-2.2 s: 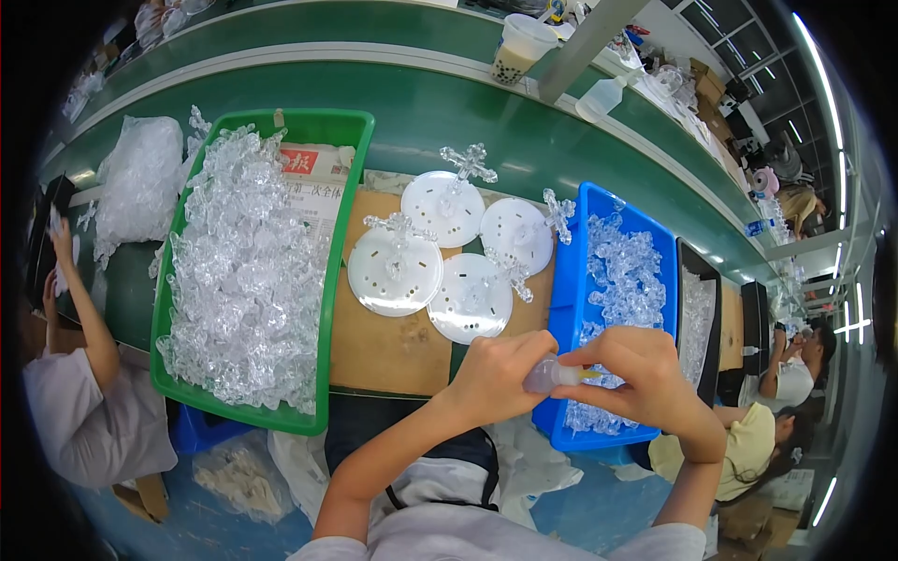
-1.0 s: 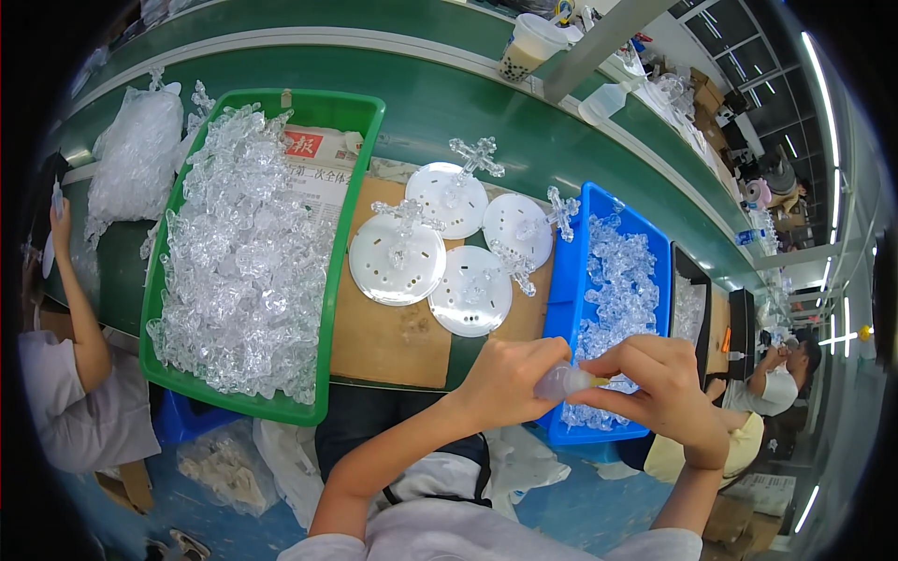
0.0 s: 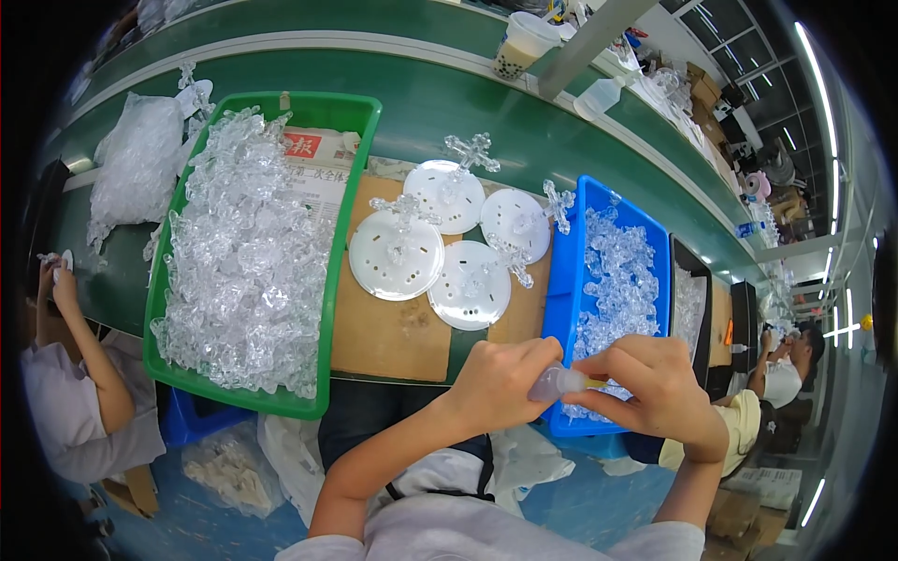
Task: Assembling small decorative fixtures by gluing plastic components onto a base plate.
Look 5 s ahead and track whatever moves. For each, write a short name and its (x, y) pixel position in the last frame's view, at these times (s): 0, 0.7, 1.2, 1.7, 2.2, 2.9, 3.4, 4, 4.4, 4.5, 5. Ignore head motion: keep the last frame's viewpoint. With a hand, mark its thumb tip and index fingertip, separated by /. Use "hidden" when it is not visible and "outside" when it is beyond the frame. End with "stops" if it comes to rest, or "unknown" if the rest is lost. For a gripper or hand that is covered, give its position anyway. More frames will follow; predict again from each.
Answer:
small glue bottle with yellow nozzle: (556, 381) (553, 398) (552, 400) (555, 401) (551, 405) (554, 401) (542, 404) (546, 406) (542, 403) stops
left hand: (558, 384)/(553, 364) (558, 408)/(556, 378) (559, 413)/(564, 383) (560, 408)/(558, 382) (559, 415)/(564, 387) (558, 404)/(556, 378) (552, 412)/(552, 388) (555, 409)/(551, 386) (548, 402)/(548, 381) (546, 404)/(548, 384) (543, 402)/(537, 380)
right hand: (576, 402)/(593, 375) (578, 415)/(576, 388) (592, 418)/(588, 395) (580, 418)/(590, 393) (586, 421)/(585, 400) (577, 424)/(588, 394) (581, 424)/(575, 399) (574, 421)/(583, 395) (581, 423)/(573, 385) (580, 422)/(568, 392) (562, 419)/(585, 394)

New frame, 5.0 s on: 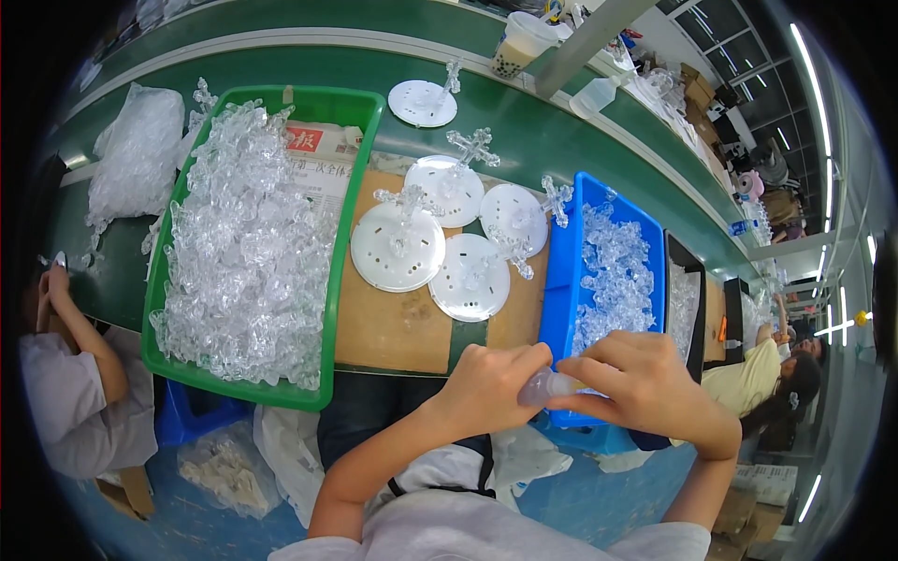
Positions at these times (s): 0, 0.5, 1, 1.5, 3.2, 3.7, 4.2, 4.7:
small glue bottle with yellow nozzle: (543, 387) (546, 414) (533, 414) (530, 415) (513, 353) (521, 366) (529, 304) (531, 313)
left hand: (547, 390)/(541, 367) (560, 437)/(566, 403) (541, 434)/(551, 405) (537, 434)/(556, 408) (537, 363)/(535, 336) (521, 405)/(519, 391) (556, 345)/(546, 330) (542, 337)/(533, 318)
right hand: (567, 404)/(589, 379) (551, 410)/(579, 397) (543, 411)/(577, 396) (531, 416)/(561, 407) (514, 348)/(539, 332) (520, 372)/(548, 352) (591, 250)/(565, 268) (596, 213)/(572, 302)

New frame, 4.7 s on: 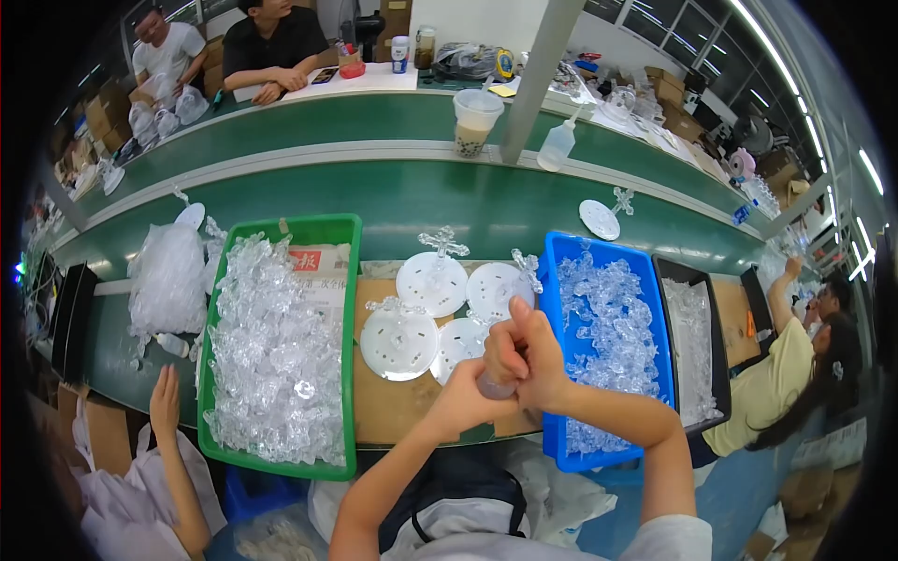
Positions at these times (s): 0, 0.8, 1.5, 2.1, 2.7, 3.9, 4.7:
small glue bottle with yellow nozzle: (495, 383) (384, 392) (362, 474) (325, 511) (300, 511) (294, 501) (417, 456)
white base plate with clear cross: (599, 219) (621, 231) (590, 332) (583, 317) stops
white base plate with clear cross: (189, 216) (189, 216) (189, 216) (189, 216) (189, 216) (462, 104) (674, 330)
left hand: (519, 399)/(511, 383) (407, 394)/(391, 396) (392, 458)/(374, 459) (348, 493)/(332, 496) (328, 488)/(317, 494) (319, 470)/(306, 479) (445, 440)/(425, 435)
right hand: (519, 290)/(521, 369) (642, 219)/(652, 216) (626, 297)/(629, 289) outside (396, 393)/(386, 381) (542, 84)/(539, 81) (698, 309)/(698, 301)

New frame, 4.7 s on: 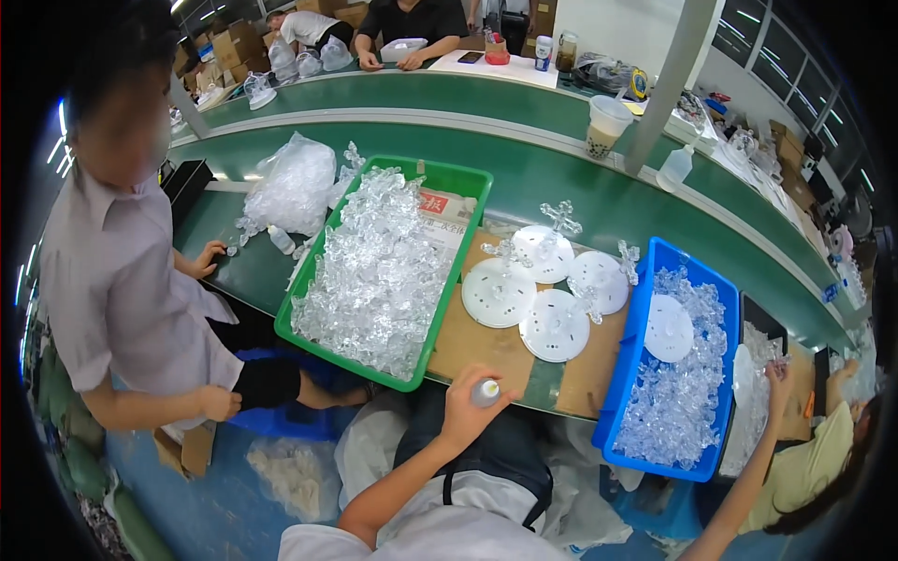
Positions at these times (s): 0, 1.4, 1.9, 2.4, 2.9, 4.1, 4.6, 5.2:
small glue bottle with yellow nozzle: (484, 393) (533, 393) (582, 368) stops
white base plate with clear cross: (745, 376) (716, 336) stops
white base plate with clear cross: (498, 292) (498, 292) (498, 292) (498, 292) (498, 292) (496, 347) stops
clear plastic figurine: hidden hidden hidden (381, 298) (513, 349) (515, 365) (502, 355) (497, 351)
left hand: (513, 392)/(497, 379) (508, 395)/(500, 343) (415, 331)/(419, 311) (405, 311)/(392, 300) (508, 351)/(497, 331) (508, 395)/(498, 377) (499, 407)/(501, 383) (498, 408)/(500, 383)
right hand: (771, 367)/(773, 360) (522, 403)/(533, 376) (565, 374)/(586, 359) (565, 411)/(604, 386) (503, 360)/(514, 337) (514, 362)/(520, 355) (490, 361)/(500, 354) (484, 357)/(499, 353)

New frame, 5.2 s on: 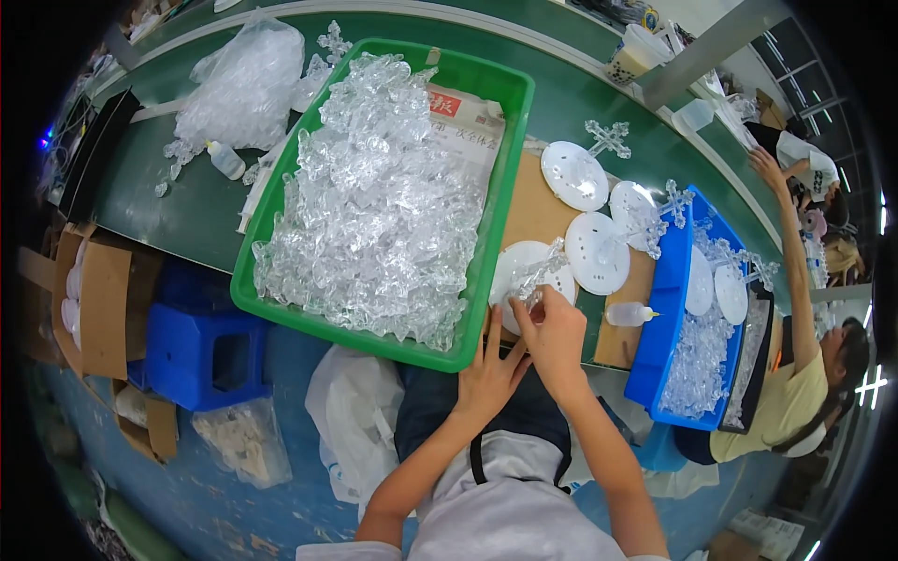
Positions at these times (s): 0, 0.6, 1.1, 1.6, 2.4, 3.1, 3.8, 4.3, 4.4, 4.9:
white base plate with clear cross: (532, 285) (530, 283) (543, 290) (534, 288) (544, 293) (543, 289) (545, 295) (525, 263) stops
clear plastic figurine: (530, 296) (532, 301) (551, 315) (556, 320) (561, 329) (561, 317) (560, 328) (513, 286) (516, 282) (516, 275)
left hand: (522, 359)/(526, 331) (516, 360)/(510, 321) (525, 332)/(507, 297) (526, 342)/(505, 310) (534, 345)/(526, 323) (532, 337)/(514, 308) (536, 345)/(525, 331) (513, 323)/(489, 286) (511, 344)/(507, 304) (505, 354)/(505, 321)
right hand: (515, 303)/(532, 297) (516, 304)/(532, 296) (543, 320)/(547, 311) (545, 329)/(548, 315) (546, 342)/(555, 323) (558, 323)/(560, 306) (544, 340)/(550, 326) (510, 300)/(522, 284) (522, 314)/(533, 287) (667, 354)/(673, 341)

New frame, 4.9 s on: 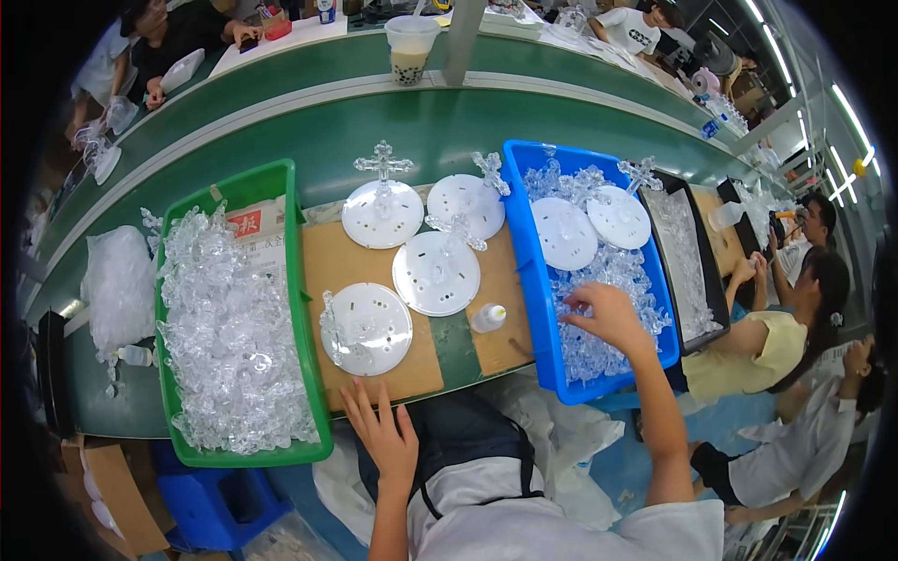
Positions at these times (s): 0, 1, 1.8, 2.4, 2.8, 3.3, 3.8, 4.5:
small glue bottle with yellow nozzle: (488, 318) (488, 318) (488, 318) (470, 332) (441, 366) (436, 363) (442, 354) (422, 385)
small clear plastic ornament: (574, 309) (406, 330) (387, 339) (377, 342) stops
left hand: (399, 409)/(381, 383) (403, 385)/(389, 363) (392, 360)/(379, 344) (382, 364)/(365, 346) (380, 367)/(365, 348) (380, 367)/(365, 349) (382, 366)/(366, 348) (358, 372)/(338, 353)
right hand: (570, 321)/(571, 304) (405, 338)/(402, 321) (391, 335)/(386, 317) (460, 345)/(477, 317) (446, 380)/(437, 350) (443, 379)/(431, 347) (442, 365)/(438, 335) (424, 400)/(419, 366)

